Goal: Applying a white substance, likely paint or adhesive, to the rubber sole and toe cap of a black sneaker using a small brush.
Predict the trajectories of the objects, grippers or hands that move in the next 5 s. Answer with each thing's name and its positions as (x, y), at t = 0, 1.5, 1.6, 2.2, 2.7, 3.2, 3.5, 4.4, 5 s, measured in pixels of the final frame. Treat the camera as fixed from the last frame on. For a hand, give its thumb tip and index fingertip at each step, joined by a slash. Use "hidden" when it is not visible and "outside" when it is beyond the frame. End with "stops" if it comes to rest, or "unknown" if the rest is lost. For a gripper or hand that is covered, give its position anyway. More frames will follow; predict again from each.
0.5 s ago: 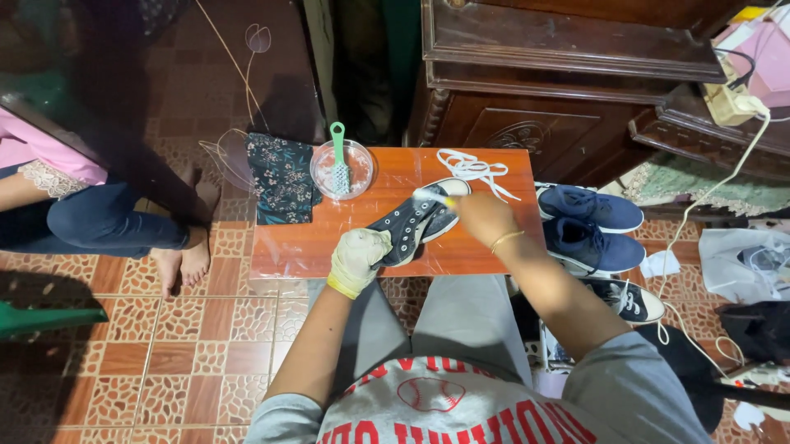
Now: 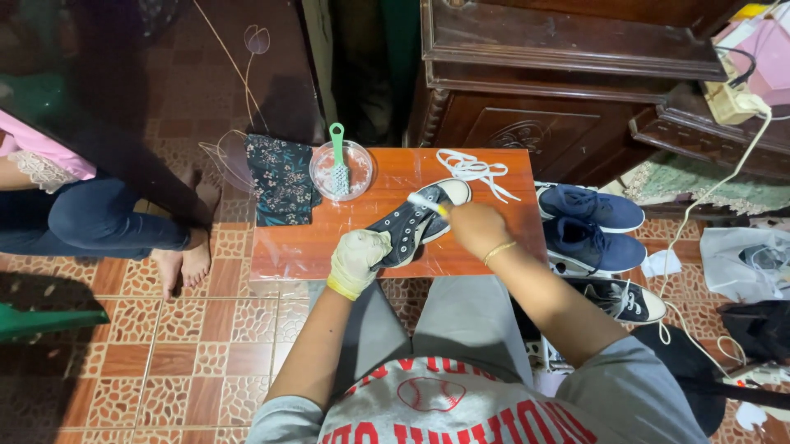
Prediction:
yellow and white toothbrush: (436, 207) (462, 210) (457, 217) (450, 231) (459, 221) (448, 237) (444, 242) stops
left hand: (391, 242)/(390, 240) (393, 237)/(391, 238) (395, 238)/(393, 238) (373, 223)/(357, 212) stops
right hand: (448, 217)/(455, 219) (473, 222)/(473, 215) (473, 229)/(468, 218) (455, 245)/(454, 230) (468, 233)/(464, 218) (455, 250)/(455, 236) (452, 253)/(451, 239) (445, 261)/(443, 248) (454, 258)/(451, 243)

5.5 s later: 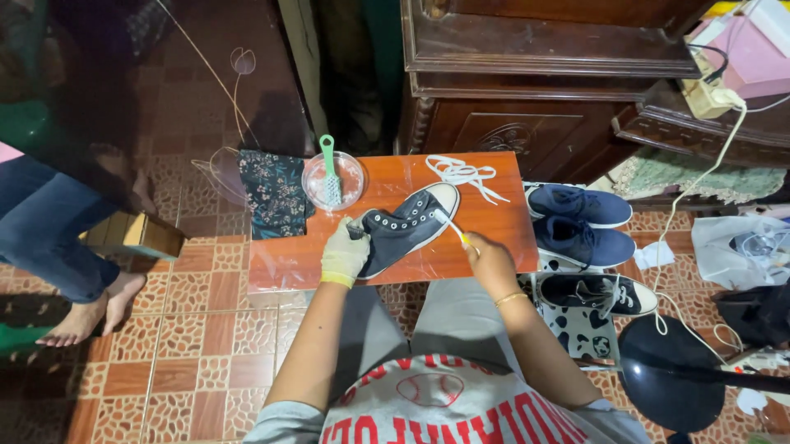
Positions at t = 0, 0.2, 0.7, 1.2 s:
yellow and white toothbrush: (460, 233) (442, 251) (461, 235) (439, 247)
right hand: (467, 247)/(464, 234) (452, 262)/(449, 250) (466, 246)/(466, 237) (453, 263)/(447, 252)

